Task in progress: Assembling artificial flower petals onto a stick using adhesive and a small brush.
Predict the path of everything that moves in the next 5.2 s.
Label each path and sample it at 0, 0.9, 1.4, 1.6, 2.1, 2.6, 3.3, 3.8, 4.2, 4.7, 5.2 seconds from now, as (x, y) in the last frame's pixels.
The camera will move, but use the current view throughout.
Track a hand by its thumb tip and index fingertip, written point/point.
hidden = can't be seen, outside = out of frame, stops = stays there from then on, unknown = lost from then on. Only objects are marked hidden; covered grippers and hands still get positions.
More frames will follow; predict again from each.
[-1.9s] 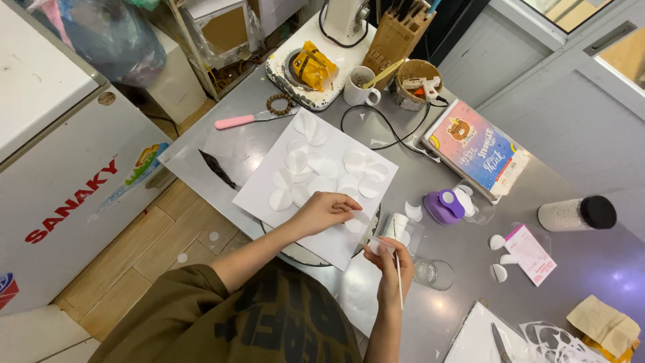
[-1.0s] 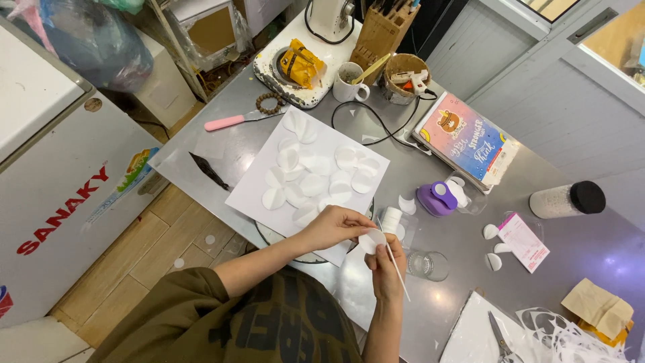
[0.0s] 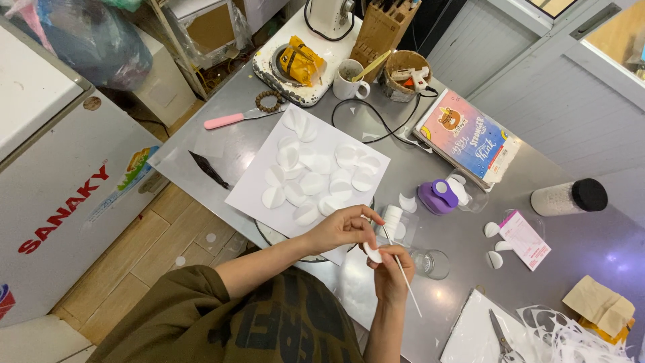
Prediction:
thin white paintbrush: (402, 271) (417, 281) (420, 285) (413, 284) (430, 289) (415, 283) (414, 283) (412, 277) (376, 237) (407, 252) (420, 264)
white paper petal: (373, 252) (379, 263) (383, 256) (381, 257) (404, 250) (382, 260) (380, 255) (377, 246) (348, 218) (350, 216) (358, 224)
left hand: (371, 238)/(382, 226) (363, 272)/(387, 246) (364, 263)/(381, 237) (366, 261)/(378, 235) (361, 249)/(371, 224) (365, 270)/(377, 248) (365, 269)/(374, 254) (367, 260)/(372, 246) (337, 218)/(345, 209) (339, 213)/(347, 206) (349, 223)/(354, 215)
right hand: (386, 255)/(382, 251) (390, 258)/(388, 262) (402, 254)/(391, 248) (392, 261)/(396, 255) (417, 257)/(423, 258) (397, 252)/(399, 252) (393, 263)/(401, 253) (392, 257)/(398, 248) (359, 221)/(376, 211) (396, 223)/(393, 214) (407, 239)/(406, 230)

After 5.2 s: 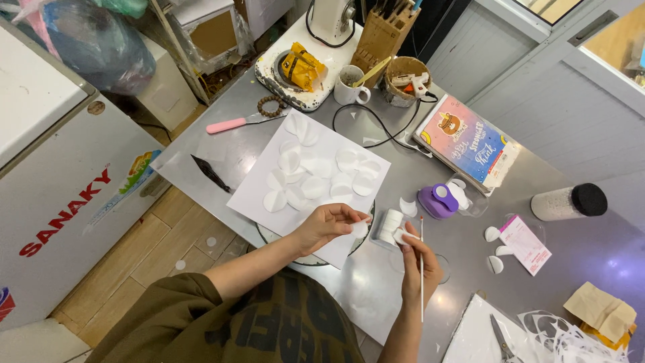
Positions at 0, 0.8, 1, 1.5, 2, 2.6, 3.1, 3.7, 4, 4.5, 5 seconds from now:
thin white paintbrush: (421, 269) (413, 280) (416, 277) (410, 287) (392, 290) (405, 290) (398, 285) (403, 292) (414, 292) (413, 298) (455, 299)
white paper petal: (359, 229) (374, 263) (374, 264) (374, 258) (373, 258) (378, 250) (379, 249) (381, 259) (382, 261) (383, 263) (378, 257)
left hand: (350, 228)/(355, 219) (365, 257)/(374, 251) (364, 259)/(374, 253) (364, 245)/(374, 245) (366, 247)/(373, 246) (359, 234)/(372, 239) (364, 238)/(374, 240) (368, 255)/(373, 249) (366, 255)/(371, 250) (368, 256)/(376, 251) (362, 247)/(374, 245)
right hand: (407, 244)/(407, 235) (380, 260)/(403, 265) (381, 260)/(405, 262) (380, 260)/(401, 264) (364, 263)/(377, 266) (376, 266)/(393, 268) (374, 259)/(386, 264) (379, 263)/(392, 271) (381, 271)/(401, 273) (386, 274)/(401, 277) (454, 307)/(450, 274)

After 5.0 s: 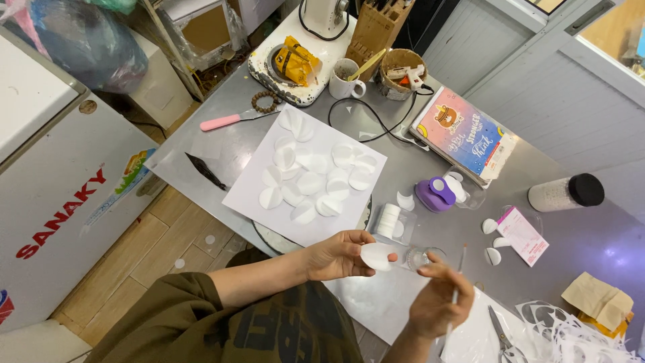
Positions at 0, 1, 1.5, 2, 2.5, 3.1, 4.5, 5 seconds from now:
thin white paintbrush: (456, 297) (454, 293) (413, 272) (452, 304) (433, 289) (437, 288) (446, 310) (432, 293)
white paper petal: (377, 256) (377, 253) (377, 253) (377, 254) (378, 259) (376, 259) (375, 260) (363, 263)
left hand: (361, 246)/(373, 243) (357, 244)/(376, 237) (358, 242)/(378, 244) (357, 241)/(382, 243) (360, 246)/(382, 250) (358, 245)/(379, 249) (360, 274)/(393, 244) (358, 276)/(395, 248)
right hand: (454, 306)/(450, 272) (453, 302)/(448, 278) (385, 266)/(401, 260) (456, 315)/(434, 290) (436, 293)/(411, 276) (440, 291)/(415, 279) (447, 306)/(433, 290) (417, 275)/(407, 270)

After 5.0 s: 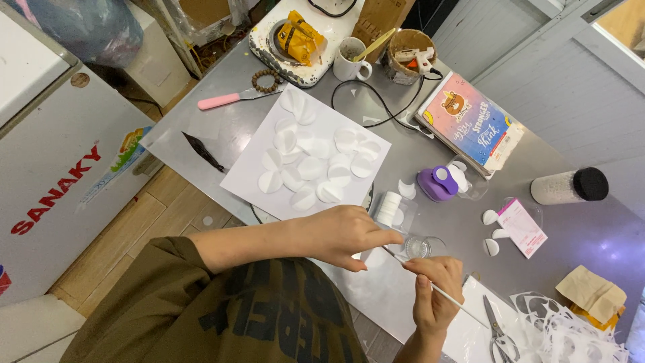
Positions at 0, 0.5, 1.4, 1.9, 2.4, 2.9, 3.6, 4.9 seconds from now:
thin white paintbrush: (435, 287) (432, 301) (399, 280) (400, 277) (401, 256) (405, 257) (406, 256) (409, 259)
white paper petal: (365, 254) (374, 256) (376, 260) (378, 251) (373, 229) (369, 233) (374, 231) (375, 241)
left hand: (360, 267)/(399, 241) (360, 268)/(398, 240) (349, 270)/(364, 236) (301, 180)/(296, 177) (363, 221)/(355, 221) (363, 221)/(355, 221) (366, 225)/(357, 226) (372, 241)/(371, 220)
right hand: (420, 268)/(410, 263) (413, 286)/(401, 279) (385, 266)/(383, 261) (387, 258)/(386, 253) (378, 239)/(384, 232) (376, 247)/(383, 241) (381, 241)/(387, 233) (378, 252)/(388, 250)

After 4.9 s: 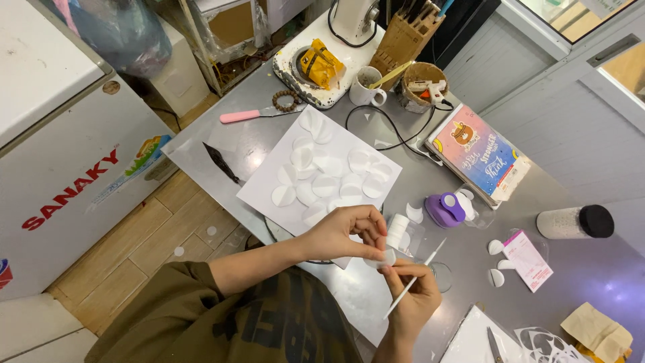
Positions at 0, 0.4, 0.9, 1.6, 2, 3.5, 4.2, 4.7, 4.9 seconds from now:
thin white paintbrush: (415, 278) (416, 277) (368, 256) (388, 261) (398, 266) (419, 209) (402, 248) (403, 255) (402, 254)
white paper petal: (383, 258) (387, 255) (335, 247) (335, 247) (335, 247) (335, 247) (335, 247) (335, 247) hidden
white paper petal: hidden hidden hidden (284, 183) (284, 180) (355, 211) (375, 225) (376, 235) (378, 240)
white paper petal: hidden hidden hidden hidden hidden (403, 206) (391, 233) hidden hidden
left hand: (381, 257)/(381, 236) (377, 256)/(378, 253) (287, 178)/(287, 166) (286, 180)/(282, 172) (285, 179)/(283, 173) (354, 210)/(353, 201) (372, 222)/(372, 213) (374, 234)/(380, 223) (378, 241)/(386, 230)
right hand: (385, 269)/(394, 268) (390, 261)/(399, 265) (346, 251)/(350, 253) (367, 253)/(371, 252) (377, 257)/(382, 256) (405, 207)/(414, 194) (391, 236)/(397, 238) (392, 246)/(392, 245) (392, 248)/(393, 242)

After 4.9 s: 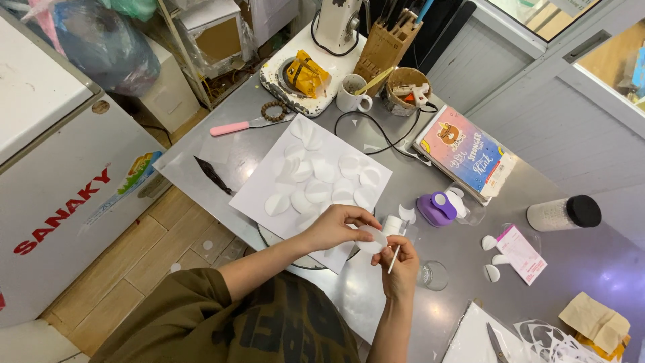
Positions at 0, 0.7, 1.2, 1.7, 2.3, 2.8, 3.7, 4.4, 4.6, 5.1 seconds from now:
thin white paintbrush: (396, 252) (394, 258) (399, 266) (402, 266) (404, 260) (401, 266) (449, 274) (488, 286) (450, 277) (455, 315)
white paper petal: (371, 239) (370, 246) (373, 243) (378, 254) (383, 246) (377, 256) (372, 251) (371, 251) (369, 250) (378, 264)
left hand: (370, 240)/(378, 228) (370, 241)/(385, 229) (372, 232)/(381, 230) (370, 247)/(379, 242) (375, 249)/(380, 233) (366, 268)/(378, 243) (358, 254)/(375, 238) (358, 255)/(373, 240) (356, 253)/(370, 239) (363, 267)/(378, 253)
right hand: (386, 247)/(386, 241) (384, 249)/(381, 244) (389, 251)/(383, 248) (395, 257)/(388, 247) (388, 252)/(397, 236) (386, 260)/(385, 248) (445, 289)/(436, 264) (485, 271)/(473, 267) (448, 266)/(445, 272) (469, 321)/(447, 300)

